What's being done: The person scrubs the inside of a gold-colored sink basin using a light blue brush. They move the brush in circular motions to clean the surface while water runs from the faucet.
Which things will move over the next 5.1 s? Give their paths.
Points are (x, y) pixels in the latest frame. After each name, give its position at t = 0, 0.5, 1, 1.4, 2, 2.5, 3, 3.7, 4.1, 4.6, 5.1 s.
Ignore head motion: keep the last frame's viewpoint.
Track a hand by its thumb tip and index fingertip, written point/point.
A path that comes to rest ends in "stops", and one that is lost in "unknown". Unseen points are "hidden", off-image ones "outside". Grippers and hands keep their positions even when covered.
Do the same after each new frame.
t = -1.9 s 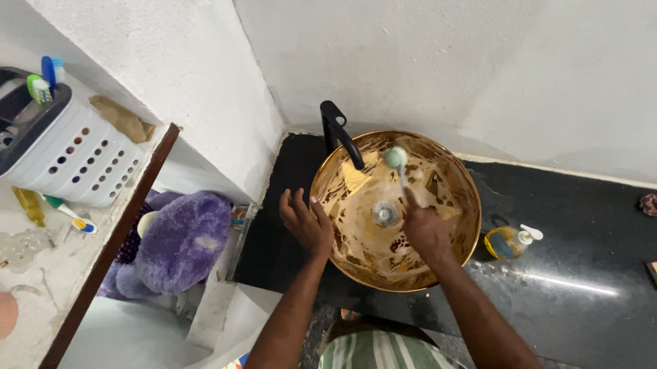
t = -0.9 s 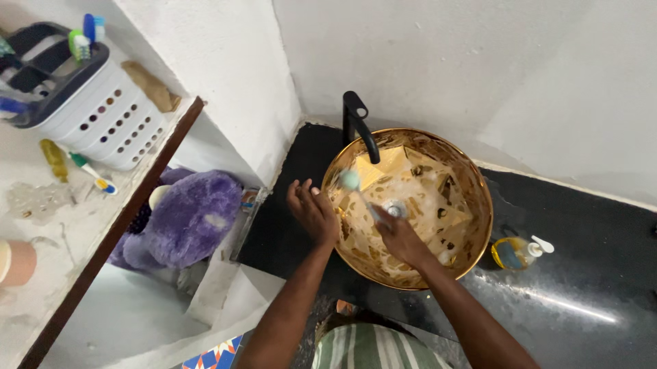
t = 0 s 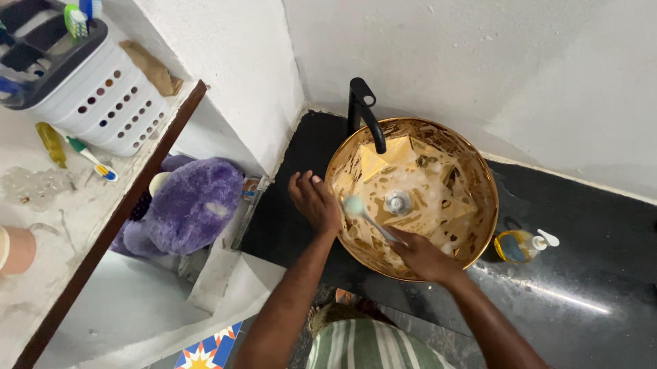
light blue scrub brush: (374, 221) (372, 195) (363, 199) (367, 174) (364, 167) (352, 187) (361, 156) (376, 149) (372, 149) (398, 161) (356, 179)
left hand: (317, 179)/(310, 173) (317, 180)/(310, 174) (316, 179)/(310, 174) (317, 179)/(310, 174) (312, 177)/(306, 172) (307, 176)/(303, 171) (316, 170)/(307, 161) (337, 170)/(322, 155) stops
right hand: (392, 243)/(388, 226) (391, 210)/(388, 198) (382, 218)/(377, 204) (378, 198)/(381, 185) (379, 192)/(381, 174) (370, 210)/(370, 193) (372, 178)/(378, 165) (381, 169)/(391, 157) (379, 174)/(385, 161) (395, 178)/(407, 169) (359, 198)/(368, 190)

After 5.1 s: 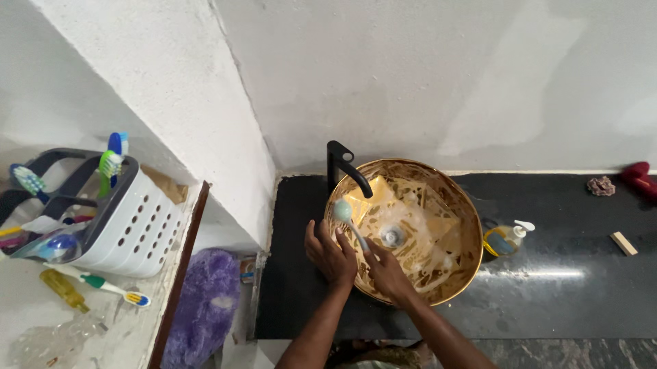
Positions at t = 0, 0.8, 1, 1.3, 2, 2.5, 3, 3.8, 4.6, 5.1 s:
light blue scrub brush: (355, 231) (359, 242) (374, 252) (425, 207) (403, 178) (441, 203) (407, 193) (402, 199) (422, 213) (416, 200)
right hand: (365, 249)/(367, 238) (375, 259)/(375, 248) (399, 265)/(394, 251) (441, 233)/(434, 219) (418, 196)/(414, 184) (452, 229)/(448, 212) (429, 215)/(418, 198) (413, 222)/(409, 211) (431, 226)/(429, 221) (434, 211)/(435, 212)

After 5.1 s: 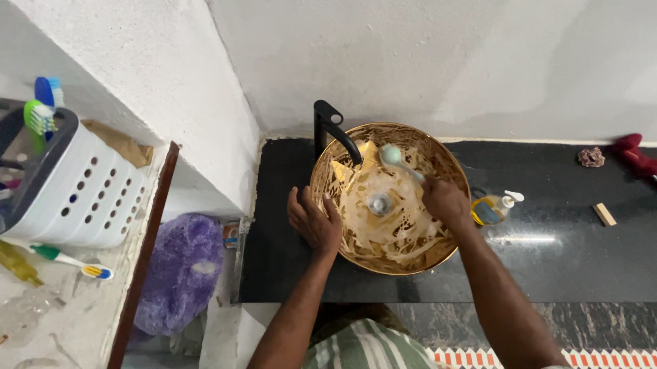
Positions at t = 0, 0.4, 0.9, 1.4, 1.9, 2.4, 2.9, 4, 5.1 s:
light blue scrub brush: (407, 168) (362, 200) (390, 175) (391, 174) (373, 232) (372, 205) (377, 235) (358, 203) (382, 191)
left hand: (326, 196)/(306, 187) (323, 196)/(303, 189) (328, 198)/(305, 192) (318, 203)/(301, 198) (312, 204)/(296, 201) (312, 204)/(295, 203) (313, 203)/(295, 200) (310, 205)/(298, 200) (319, 199)/(303, 190)
right hand: (424, 180)/(425, 181) (379, 219)/(381, 209) (411, 195)/(401, 179) (403, 195)/(397, 175) (402, 246)/(383, 229) (392, 224)/(384, 203) (402, 254)/(385, 242) (377, 222)/(367, 207) (390, 212)/(393, 190)

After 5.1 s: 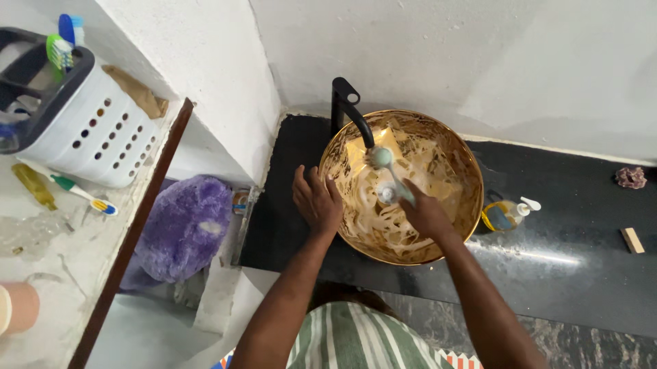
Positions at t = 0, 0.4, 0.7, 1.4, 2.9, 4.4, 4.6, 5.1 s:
light blue scrub brush: (394, 177) (445, 202) (401, 164) (398, 153) (413, 151) (396, 152) (381, 159) (352, 190)
right hand: (399, 200)/(405, 179) (454, 224)/(454, 206) (410, 185)/(410, 170) (408, 180)/(405, 165) (429, 167)/(430, 166) (385, 185)/(391, 161) (375, 188)/(382, 168) (367, 212)/(367, 197)

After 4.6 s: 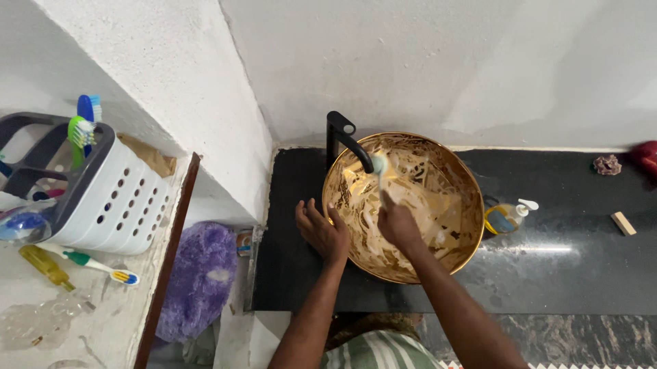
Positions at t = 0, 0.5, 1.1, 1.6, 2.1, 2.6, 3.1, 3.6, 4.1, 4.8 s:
light blue scrub brush: (381, 181) (359, 217) (361, 211) (395, 238) (394, 185) (397, 250) (379, 205) (404, 264) (384, 243) (376, 211)
left hand: (330, 204)/(311, 198) (330, 204)/(312, 198) (330, 205)/(313, 199) (325, 207)/(308, 202) (327, 209)/(308, 206) (325, 208)/(307, 206) (323, 208)/(305, 209) (324, 208)/(307, 208) (322, 208)/(307, 208) (320, 209)/(300, 210)
right hand: (380, 211)/(383, 190) (378, 238)/(375, 222) (371, 234)/(371, 217) (416, 255)/(411, 246) (406, 206)/(404, 189) (429, 256)/(419, 243) (394, 224)/(391, 206) (441, 277)/(426, 259) (416, 260)/(403, 243) (392, 225)/(386, 208)

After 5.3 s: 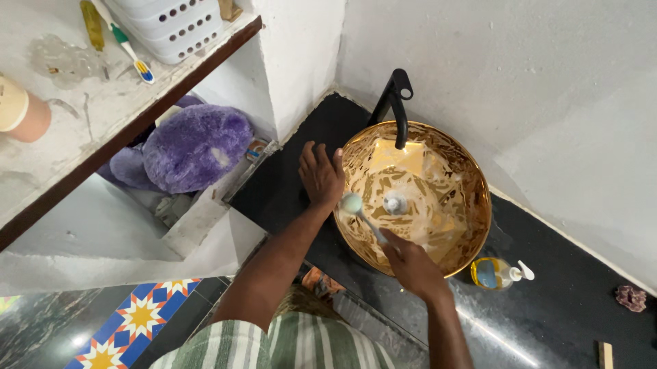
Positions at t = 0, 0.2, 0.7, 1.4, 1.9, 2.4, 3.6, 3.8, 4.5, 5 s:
light blue scrub brush: (368, 221) (382, 190) (369, 188) (404, 158) (395, 156) (379, 158) (417, 156) (409, 152) (418, 154) (467, 194)
right hand: (387, 246)/(386, 231) (388, 211)/(391, 199) (376, 205)/(381, 188) (406, 181)/(414, 171) (397, 182)/(405, 172) (385, 181)/(394, 166) (416, 182)/(427, 169) (411, 178)/(418, 165) (413, 180)/(424, 163) (462, 230)/(474, 210)

